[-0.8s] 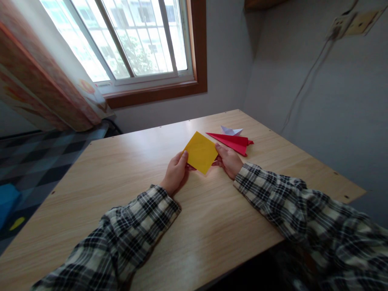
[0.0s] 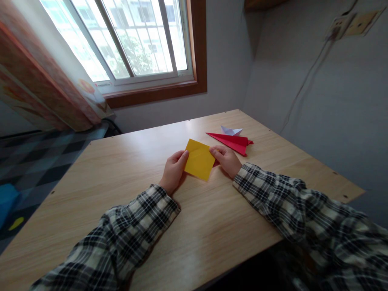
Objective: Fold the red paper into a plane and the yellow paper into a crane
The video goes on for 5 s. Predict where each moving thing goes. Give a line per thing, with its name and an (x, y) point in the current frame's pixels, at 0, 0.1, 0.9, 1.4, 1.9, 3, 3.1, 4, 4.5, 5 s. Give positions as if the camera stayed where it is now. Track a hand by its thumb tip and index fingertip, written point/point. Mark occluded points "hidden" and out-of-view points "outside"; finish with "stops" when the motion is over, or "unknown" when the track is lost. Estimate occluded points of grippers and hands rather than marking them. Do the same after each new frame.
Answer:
yellow origami paper: (200, 159) (200, 159) (201, 152) (198, 151) (195, 150) (197, 152) (198, 151) (202, 160) stops
left hand: (190, 152)/(194, 154) (190, 152)/(194, 154) (194, 157)/(190, 153) (191, 156)/(186, 153) (188, 155)/(183, 152) (190, 156)/(185, 154) (190, 156)/(185, 154) (192, 159)/(187, 147) (201, 167)/(202, 156) (199, 168)/(197, 154)
right hand: (208, 149)/(205, 154) (207, 152)/(204, 153) (211, 145)/(210, 148) (209, 145)/(208, 148) (211, 141)/(209, 146) (211, 148)/(209, 145) (211, 149)/(208, 145) (214, 158)/(211, 155) stops

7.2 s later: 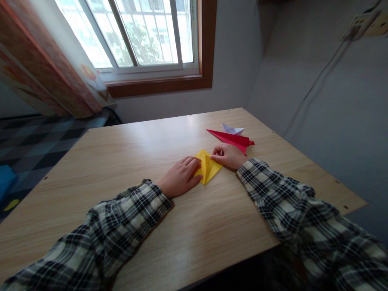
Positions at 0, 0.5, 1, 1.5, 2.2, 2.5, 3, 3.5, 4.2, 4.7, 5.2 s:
left hand: (202, 175)/(202, 170) (202, 175)/(210, 162) (203, 175)/(208, 166) (203, 175)/(208, 166) (203, 174)/(207, 167) (205, 175)/(206, 168) (205, 180)/(206, 167) stops
right hand: (210, 157)/(214, 158) (211, 157)/(214, 158) (211, 158)/(215, 158) (211, 157)/(215, 158) (210, 158)/(215, 158) (209, 159)/(215, 159) (206, 166)/(215, 167) (205, 175)/(215, 174) (205, 166)/(216, 167) (210, 156)/(219, 161) (211, 151)/(217, 158)

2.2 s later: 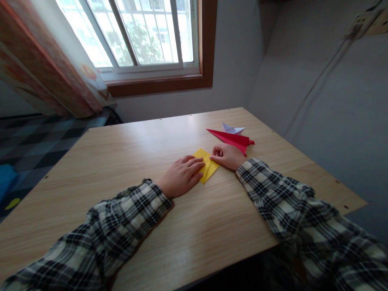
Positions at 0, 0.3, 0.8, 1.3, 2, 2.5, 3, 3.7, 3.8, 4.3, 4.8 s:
left hand: (203, 174)/(207, 167) (205, 175)/(206, 168) (205, 180)/(206, 167) (205, 181)/(206, 167) (205, 183)/(206, 166) (205, 183)/(206, 166) (206, 181)/(206, 166) (199, 168)/(197, 153) (196, 164)/(192, 150) (198, 170)/(195, 154) (201, 174)/(199, 158)
right hand: (210, 157)/(215, 158) (209, 158)/(215, 159) (206, 165)/(215, 166) (204, 175)/(215, 173) (205, 165)/(216, 167) (210, 155)/(219, 160) (211, 151)/(217, 158) (207, 161)/(205, 159) (207, 161)/(206, 158) (207, 161)/(205, 158) (210, 157)/(208, 153)

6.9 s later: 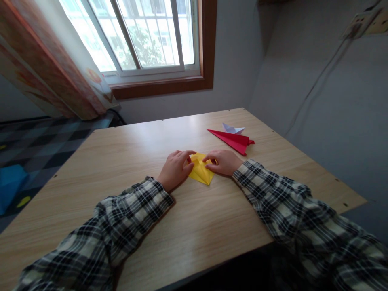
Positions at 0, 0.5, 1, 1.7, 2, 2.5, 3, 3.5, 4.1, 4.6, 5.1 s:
left hand: (192, 164)/(196, 155) (194, 163)/(194, 165) (194, 165)/(196, 168) (199, 169)/(199, 164) (200, 172)/(199, 163) (203, 179)/(200, 162) (205, 175)/(200, 162) (205, 177)/(205, 163) (204, 177)/(207, 165) stops
right hand: (205, 165)/(204, 163) (205, 167)/(204, 164) (205, 165)/(204, 162) (207, 162)/(205, 160) (207, 162)/(205, 160) (208, 163)/(206, 160) (208, 164)/(206, 159) (208, 161)/(205, 150) (209, 160)/(209, 149) (209, 159)/(208, 148) (211, 157)/(207, 152)

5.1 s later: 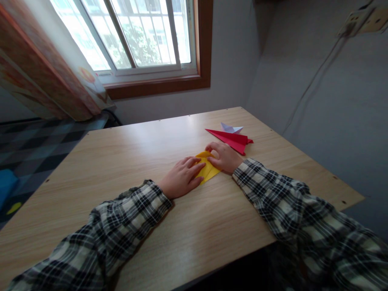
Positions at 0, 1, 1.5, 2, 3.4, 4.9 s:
left hand: (204, 178)/(208, 166) (204, 177)/(198, 164) (205, 177)/(204, 161) stops
right hand: (209, 157)/(205, 152) (206, 162)/(202, 164) (206, 162)/(202, 164) (206, 161)/(207, 165) (205, 155)/(210, 161) (208, 150)/(215, 158)

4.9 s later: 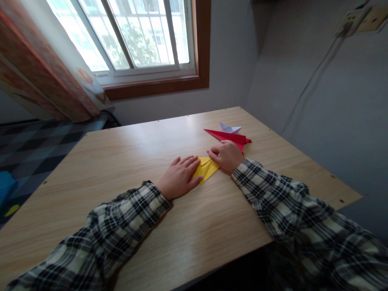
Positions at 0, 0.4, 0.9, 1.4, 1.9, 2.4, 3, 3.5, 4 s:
right hand: (207, 151)/(214, 159) (208, 150)/(215, 159) (204, 161)/(203, 162) (203, 161)/(201, 162) (204, 162)/(199, 158) (211, 153)/(207, 152) (212, 154)/(208, 155) (213, 154)/(208, 155) (210, 154)/(204, 151)

